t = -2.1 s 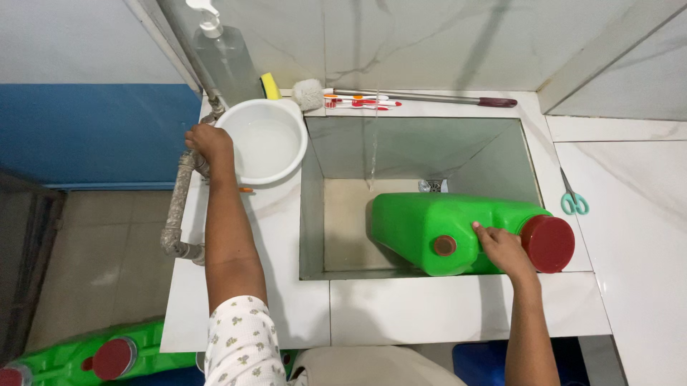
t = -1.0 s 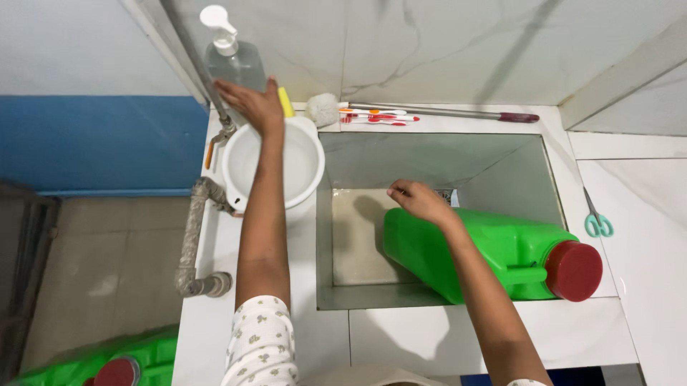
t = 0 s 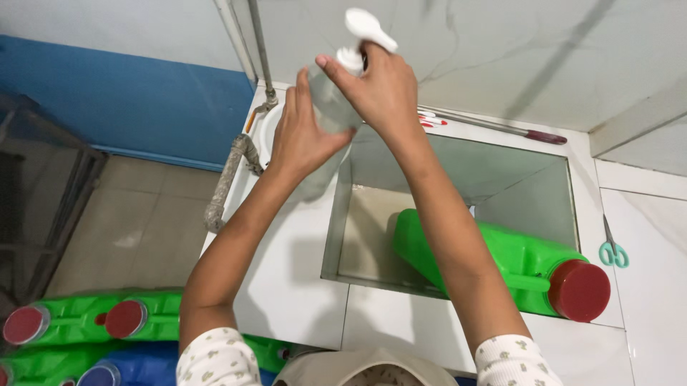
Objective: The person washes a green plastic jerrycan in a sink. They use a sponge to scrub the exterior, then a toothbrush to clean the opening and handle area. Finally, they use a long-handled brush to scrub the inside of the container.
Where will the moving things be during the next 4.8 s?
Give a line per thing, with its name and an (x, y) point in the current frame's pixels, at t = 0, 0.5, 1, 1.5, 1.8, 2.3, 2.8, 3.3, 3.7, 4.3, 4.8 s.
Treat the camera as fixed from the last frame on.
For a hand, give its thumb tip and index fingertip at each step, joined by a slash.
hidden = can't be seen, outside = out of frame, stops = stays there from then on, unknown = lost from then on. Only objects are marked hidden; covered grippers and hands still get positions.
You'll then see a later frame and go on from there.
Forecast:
clear pump soap bottle: (331, 113) (291, 188) (285, 186) (314, 66) (307, 2) (293, 42) (291, 60) stops
white plastic bowl: (273, 134) (273, 134) (273, 134) (273, 134) (273, 134) (313, 139) (335, 130) (427, 135) (440, 152) (444, 148) (448, 151)
left hand: (354, 132)/(302, 63) (307, 167)/(279, 131) (305, 161)/(276, 139) (338, 74)/(279, 21) (334, 26)/outside (317, 53)/(266, 40) (260, 112)/(251, 121) (254, 107)/(245, 112) (252, 108)/(246, 109) (253, 108)/(249, 108) (255, 104)/(251, 105)
right hand: (323, 61)/(357, 58) (324, 96)/(313, 83) (324, 62)/(314, 57) (306, 6)/outside (327, 10)/outside (337, 147)/(348, 152) (363, 157)/(359, 156) (442, 166)/(437, 164) (452, 181)/(447, 177) stops

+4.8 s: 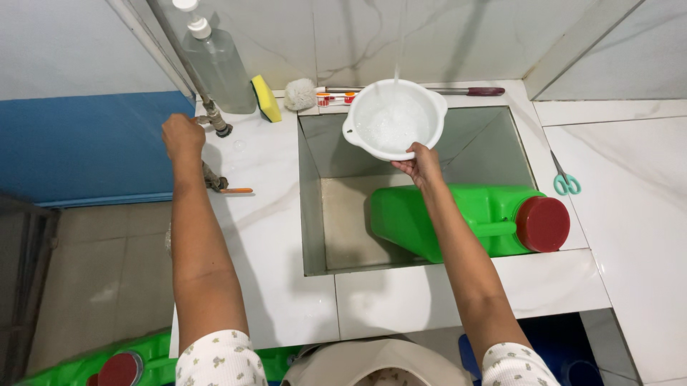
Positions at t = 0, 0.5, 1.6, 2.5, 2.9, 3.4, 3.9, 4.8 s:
white plastic bowl: (395, 119) (396, 124) (397, 127) (378, 129) (287, 140) (255, 138) stops
yellow sponge: (265, 99) (265, 99) (265, 99) (265, 99) (265, 99) (265, 99) (266, 84) hidden
left hand: (195, 121)/(192, 124) (193, 121)/(192, 120) (193, 117)/(191, 120) (208, 133)/(203, 134) (211, 131)/(207, 133) (216, 132)/(216, 133) (218, 137)/(217, 139) (206, 113)/(197, 113)
right hand: (410, 147)/(406, 145) (410, 151)/(406, 151) (412, 156)/(407, 153) (399, 158)/(394, 159) (316, 166)/(313, 165) (312, 121)/(327, 122) (278, 89)/(277, 87) (268, 147)/(256, 132)

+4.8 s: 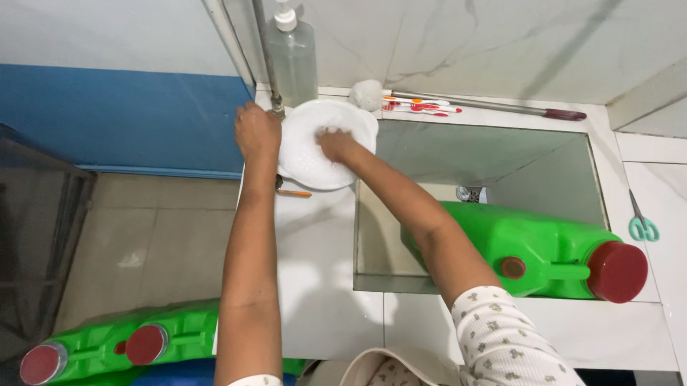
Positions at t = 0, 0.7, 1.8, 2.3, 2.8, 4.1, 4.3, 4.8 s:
green jerrycan with red caps: (526, 254) (526, 254) (497, 224) (492, 207) (485, 202) (430, 202) (440, 197) (459, 194)
yellow sponge: hidden hidden (573, 165) (562, 154) (546, 153) (316, 146) stops
left hand: (270, 114)/(260, 112) (341, 201)/(343, 201) (518, 217)/(493, 207) (243, 122)/(237, 125) (432, 171)/(422, 145) (406, 187)/(391, 187) (421, 175)/(407, 166) (452, 151)/(451, 138)
right hand: (323, 153)/(312, 136) (318, 161)/(297, 143) (542, 184)/(558, 162) (532, 168)/(547, 149) (518, 165)/(531, 149) (462, 111)/(456, 117) (461, 109)/(453, 117) (454, 111)/(450, 122)

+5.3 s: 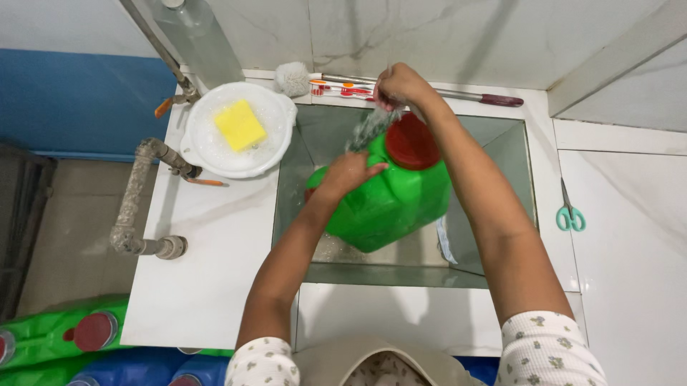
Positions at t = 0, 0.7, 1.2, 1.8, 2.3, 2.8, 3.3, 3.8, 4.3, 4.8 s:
green jerrycan with red caps: (384, 188) (379, 175) (377, 201) (404, 197) (401, 208) (402, 189) (401, 176) (413, 182) (399, 190) (367, 201)
yellow sponge: (239, 125) (239, 125) (244, 104) (433, 150) (455, 137) (474, 125) (417, 177) (398, 179) (379, 181) (361, 184)
left hand: (384, 166)/(362, 164) (378, 144)/(363, 125) (378, 204)/(365, 191) (419, 188)/(401, 179) (418, 215)/(400, 202) (411, 184)/(391, 175) (412, 157)/(393, 157) (425, 173)/(414, 161) (400, 186)/(388, 174) (331, 188)/(318, 191)
right hand: (386, 89)/(378, 98) (376, 70)/(367, 77) (259, 87)/(269, 73) (426, 177)/(422, 151) (442, 155)/(439, 148) (474, 128)/(466, 122) (408, 204)/(406, 182) (394, 204)/(392, 185) (377, 226)/(369, 213) (347, 207)/(346, 201)

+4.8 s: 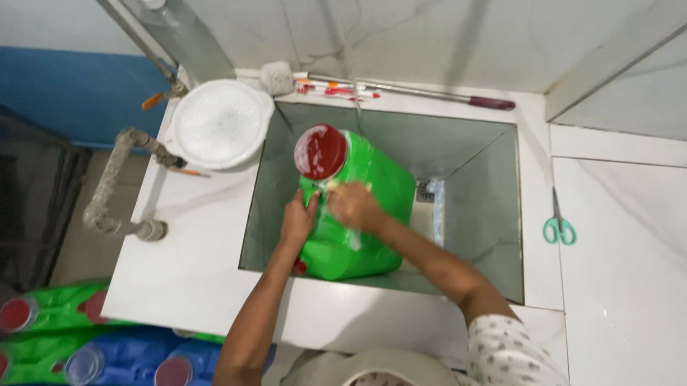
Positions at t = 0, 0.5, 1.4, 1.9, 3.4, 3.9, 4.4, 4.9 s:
green jerrycan with red caps: (354, 206) (339, 196) (335, 193) (336, 197) (349, 209) (354, 218) (419, 199) (402, 201)
yellow sponge: (346, 189) (327, 231) (392, 188) (396, 201) (357, 143) (378, 167) (402, 157) (429, 145)
left hand: (318, 191)/(307, 194) (294, 183)/(287, 191) (291, 179)/(286, 191) (292, 182)/(288, 194) (304, 199)/(302, 203) (331, 209)/(322, 213) (438, 186)/(434, 160) (405, 192)/(402, 153)
right hand: (332, 211)/(331, 205) (329, 250)/(320, 234) (385, 194)/(382, 180) (382, 192)/(387, 180) (363, 157)/(363, 145) (391, 163)/(380, 160) (447, 191)/(435, 184) (432, 146)/(440, 141)

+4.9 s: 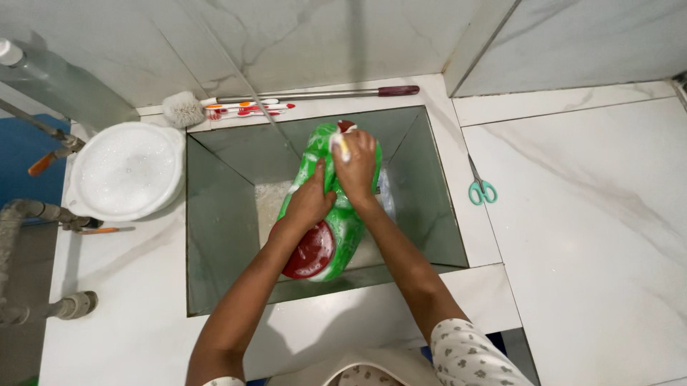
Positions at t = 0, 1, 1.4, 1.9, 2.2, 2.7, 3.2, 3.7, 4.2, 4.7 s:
green jerrycan with red caps: (331, 204) (276, 224) (277, 224) (279, 224) (278, 222) (313, 203) (323, 205) (325, 209) (331, 210) (339, 191)
yellow sponge: (342, 145) (279, 198) (317, 219) (268, 219) (265, 215) (303, 180) (342, 144) (354, 150) (370, 200) (367, 195)
left hand: (331, 195)/(320, 158) (219, 210)/(208, 201) (219, 212)/(216, 209) (228, 209)/(220, 201) (249, 201)/(238, 187) (328, 181)/(323, 159) (334, 178)/(322, 154) (337, 183)/(324, 162) (354, 209)/(340, 202) (344, 180)/(330, 178)
right hand: (345, 144)/(352, 139) (280, 215)/(282, 192) (309, 228)/(318, 208) (272, 239)/(262, 222) (273, 231)/(258, 215) (320, 207)/(312, 186) (343, 160)/(350, 147) (360, 160)/(366, 147) (372, 201)/(367, 197) (364, 211)/(370, 196)

